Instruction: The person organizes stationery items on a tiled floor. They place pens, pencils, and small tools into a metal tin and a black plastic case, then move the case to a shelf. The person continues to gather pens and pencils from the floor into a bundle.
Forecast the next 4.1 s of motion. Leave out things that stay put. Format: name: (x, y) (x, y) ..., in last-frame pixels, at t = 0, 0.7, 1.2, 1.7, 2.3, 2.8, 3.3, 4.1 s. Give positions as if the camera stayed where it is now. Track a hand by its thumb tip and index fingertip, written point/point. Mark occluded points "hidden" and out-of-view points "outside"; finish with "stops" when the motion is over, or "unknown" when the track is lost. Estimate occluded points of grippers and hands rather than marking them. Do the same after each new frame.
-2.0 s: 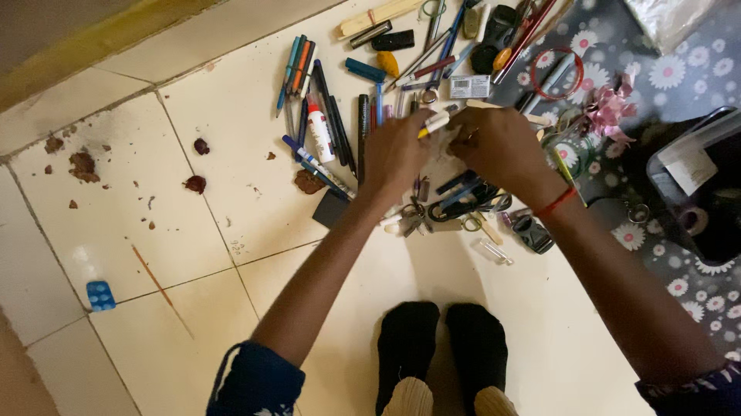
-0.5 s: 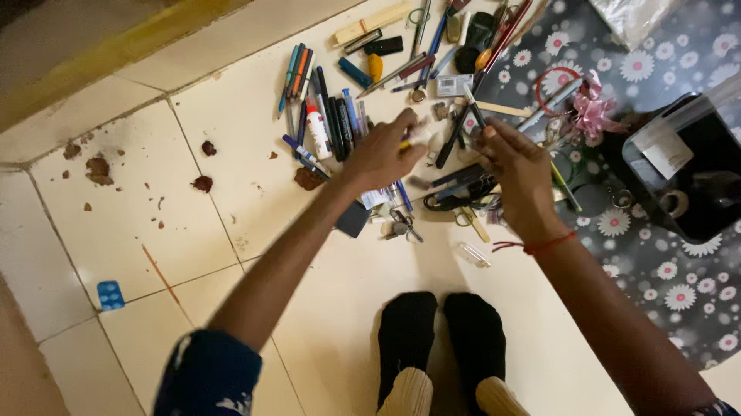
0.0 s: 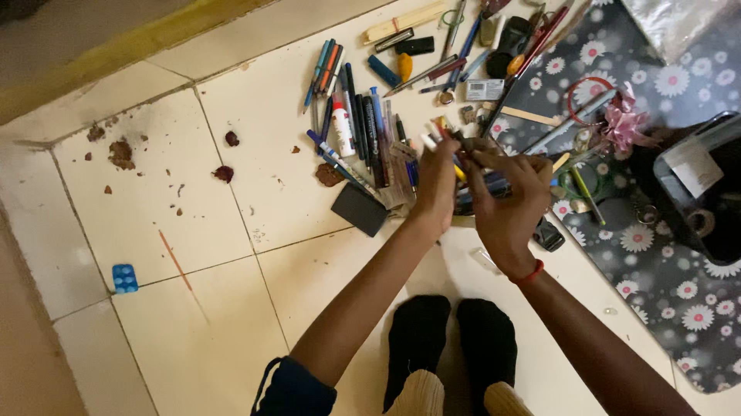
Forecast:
bundle of white-capped markers: (447, 157) (335, 115) (371, 151) (435, 158) (438, 158) (446, 159) (471, 161) (437, 156)
left hand: (453, 143)/(467, 140) (351, 119)/(357, 105) (391, 145)/(408, 128) (446, 170)/(452, 180) (451, 164)/(447, 182) (462, 166)/(466, 173) (497, 167)/(487, 158) (448, 153)/(443, 141)
right hand: (467, 163)/(476, 151) (399, 184)/(382, 175) (442, 160)/(435, 153) (489, 121)/(483, 105) (476, 131)/(471, 116) (470, 135)/(466, 121) (467, 123)/(473, 139) (445, 111)/(436, 136)

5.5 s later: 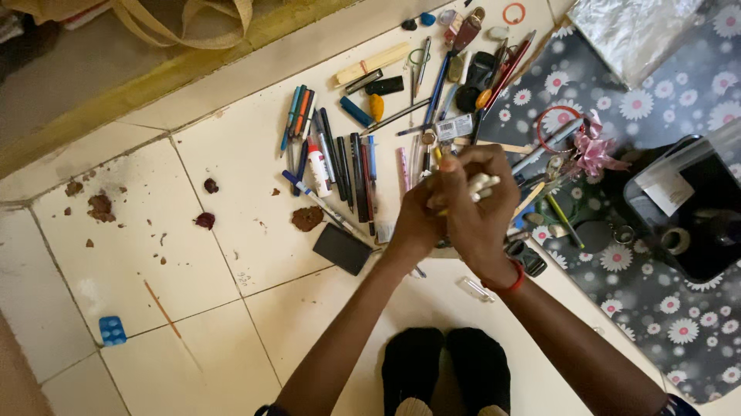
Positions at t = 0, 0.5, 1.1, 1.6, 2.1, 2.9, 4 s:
bundle of white-capped markers: (472, 191) (471, 190) (448, 191) (391, 159) (334, 172) (596, 215) (661, 177)
bunch of teal and orange pencils: (298, 114) (298, 114) (298, 114) (298, 114) (329, 92) outside (710, 194)
clear plastic ruler: (689, 156) (689, 156) (689, 156) (689, 156) (689, 156) (689, 156) (700, 190)
left hand: (462, 213)/(457, 180) (430, 156)/(473, 142) (466, 202)/(467, 160) (405, 163)/(403, 163) (359, 158)/(368, 185) (619, 221)/(600, 221) (677, 182)/(678, 165)
right hand: (450, 161)/(455, 165) (487, 155)/(463, 185) (465, 139)/(448, 140) (412, 99)/(397, 87) (361, 103)/(340, 76) (691, 206)/(719, 197) (684, 202)/(699, 187)

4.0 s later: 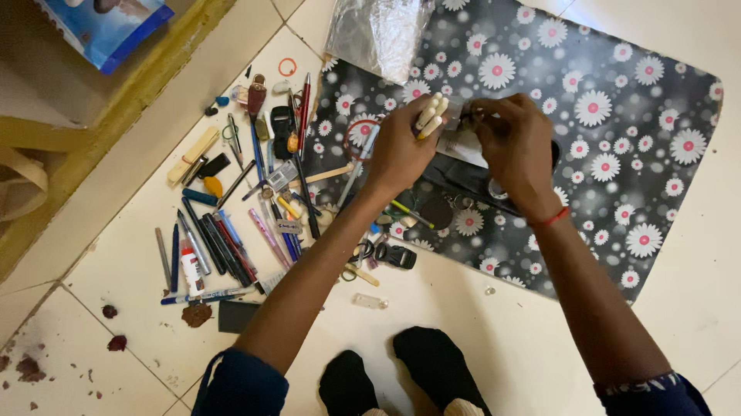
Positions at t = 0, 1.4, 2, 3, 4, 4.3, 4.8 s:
bundle of white-capped markers: (431, 118) (436, 60) (350, 101) (257, 238) (250, 188) (229, 249) (310, 247)
bunch of teal and orange pencils: (465, 117) (460, 117) (438, 129) (339, 139) stops
clear plastic ruler: (449, 121) (411, 126) (353, 164) (284, 154) stops
wooden craft stick: (341, 202) (341, 202) (341, 202) (341, 202) (341, 202) (320, 237) (298, 233)
left hand: (444, 116)/(439, 99) (457, 67)/(447, 78) (358, 116)/(349, 122) (272, 238)/(268, 235) (262, 194)/(261, 200) (233, 235)/(247, 248) (318, 254)/(302, 234)
right hand: (474, 125)/(475, 105) (462, 127)/(468, 95) (444, 130)/(445, 101) (316, 229)/(295, 225) (282, 210)/(283, 206) (313, 209)/(314, 201) (341, 265)/(313, 241)

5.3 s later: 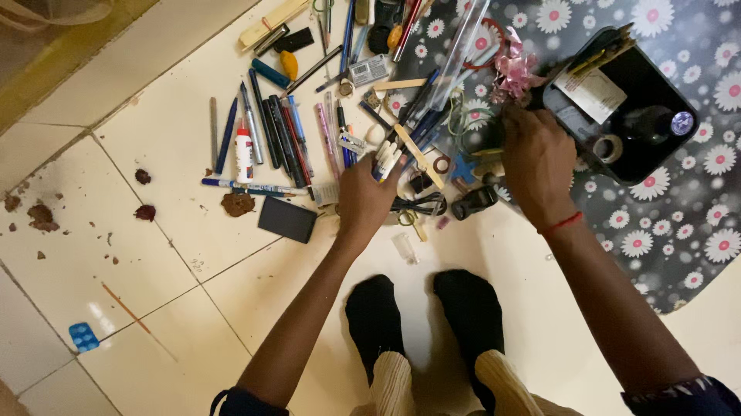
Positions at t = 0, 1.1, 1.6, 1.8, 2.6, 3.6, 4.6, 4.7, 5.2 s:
bundle of white-capped markers: (386, 162) (390, 142) (429, 167) (430, 163) (437, 151) (396, 145) (407, 120) (410, 123) (458, 148)
left hand: (404, 160)/(388, 165) (414, 149)/(410, 162) (431, 181)/(422, 163) (458, 182)/(447, 181) (434, 177)/(423, 158) (436, 153)/(418, 139) (410, 149)/(407, 88) (412, 149)/(419, 88) (440, 49)/(471, 86)
right hand: (510, 121)/(512, 115) (414, 198)/(409, 204) (464, 91)/(449, 91) (406, 123)/(402, 106) (421, 197)/(413, 131) (452, 117)/(437, 82) (419, 131)/(412, 111) (427, 131)/(419, 105) (467, 168)/(465, 127)

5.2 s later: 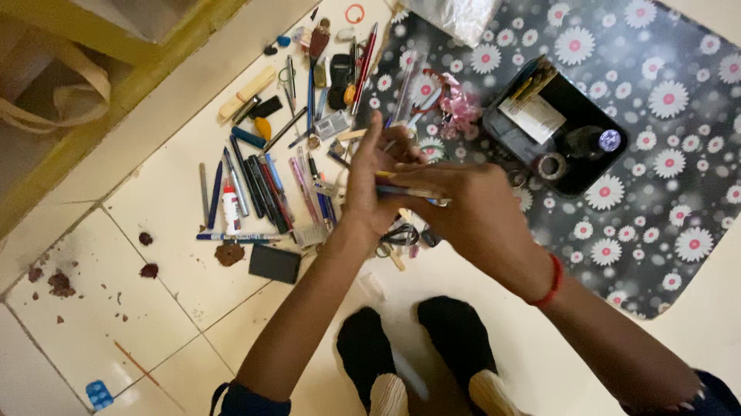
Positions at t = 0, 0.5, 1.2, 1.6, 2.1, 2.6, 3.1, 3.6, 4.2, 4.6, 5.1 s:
bundle of white-capped markers: (411, 188) (560, 108) (540, 68) stops
bunch of black pens: (259, 188) (259, 188) (259, 188) (259, 188) (244, 171) (249, 162) (232, 163) (276, 108) (252, 126) (261, 96) (277, 132)
lime green pencil: (480, 170) (480, 170) (480, 170) (446, 148) (298, 168) (257, 151) (221, 172) hidden hidden hidden hidden
red pen: (276, 194) (276, 194) (276, 194) (276, 194) (276, 194) (276, 194) (276, 194) (259, 170) (239, 157) (249, 105) (268, 139)
light blue pen-shaped tool: (273, 174) (273, 174) (273, 174) (273, 174) (273, 174) (273, 174) (273, 174) (273, 174) (272, 164) (271, 157) (284, 169)
left hand: (373, 115)/(404, 139) (494, 157)/(508, 139) (464, 159)/(463, 153) (445, 158)/(441, 147) (265, 187)/(239, 175) (263, 182)/(242, 173) (248, 178)/(250, 165) (272, 189)/(265, 195) (241, 163)/(247, 160) (270, 181)/(256, 173) (274, 176)/(271, 171)
right hand: (402, 206)/(392, 174) (565, 103)/(570, 85) (545, 105)/(579, 42) (489, 127)/(490, 106) (306, 177)/(297, 167) (262, 162)/(253, 155) (238, 177)/(207, 156) (264, 127)/(281, 127) (244, 160)/(247, 149) (244, 125)/(264, 129) (276, 180)/(274, 153)

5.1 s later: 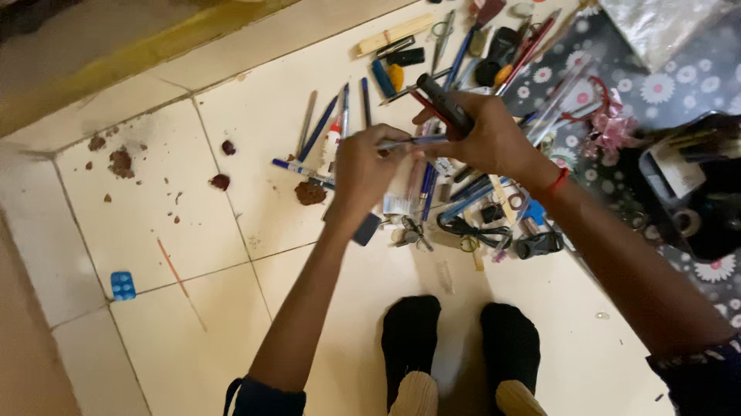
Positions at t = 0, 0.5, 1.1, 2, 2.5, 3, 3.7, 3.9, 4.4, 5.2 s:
bunch of black pens: (443, 104) outside outside (529, 10) (540, 27) (564, 5) (509, 10) (471, 24) (411, 65) (431, 71)
light blue pen-shaped tool: (413, 142) (651, 180) (654, 225) (658, 178) (658, 178) (658, 178) hidden hidden hidden hidden
pair of red and silver pens: (528, 51) (528, 51) (528, 51) (495, 55) (509, 67) (534, 41) (496, 41) (461, 40) (449, 58) (432, 85)
dark grey pencil: (411, 88) (411, 88) (411, 88) (411, 88) hidden hidden (413, 71) (412, 70) (406, 89) hidden
black pen with blue cap: (366, 102) (366, 102) (366, 102) (366, 102) (366, 102) (366, 102) (366, 102) (369, 105) (377, 114) (391, 130)
left hand: (409, 148)/(405, 141) (635, 185)/(667, 136) (620, 203)/(638, 187) (418, 122)/(409, 108) (425, 38)/(416, 40) (442, 42)/(441, 42) (390, 86)/(383, 80) (386, 94)/(383, 92) (400, 98)/(387, 96) (395, 123)/(400, 114)
right hand: (421, 155)/(424, 124) (693, 216)/(710, 211) (723, 225)/(717, 237) (500, 44)/(523, 50) (506, 51)/(499, 70) (519, 26)/(510, 46) (469, 29)/(476, 60) (435, 51)/(441, 67) (406, 101)/(419, 77) (418, 110)/(436, 89)

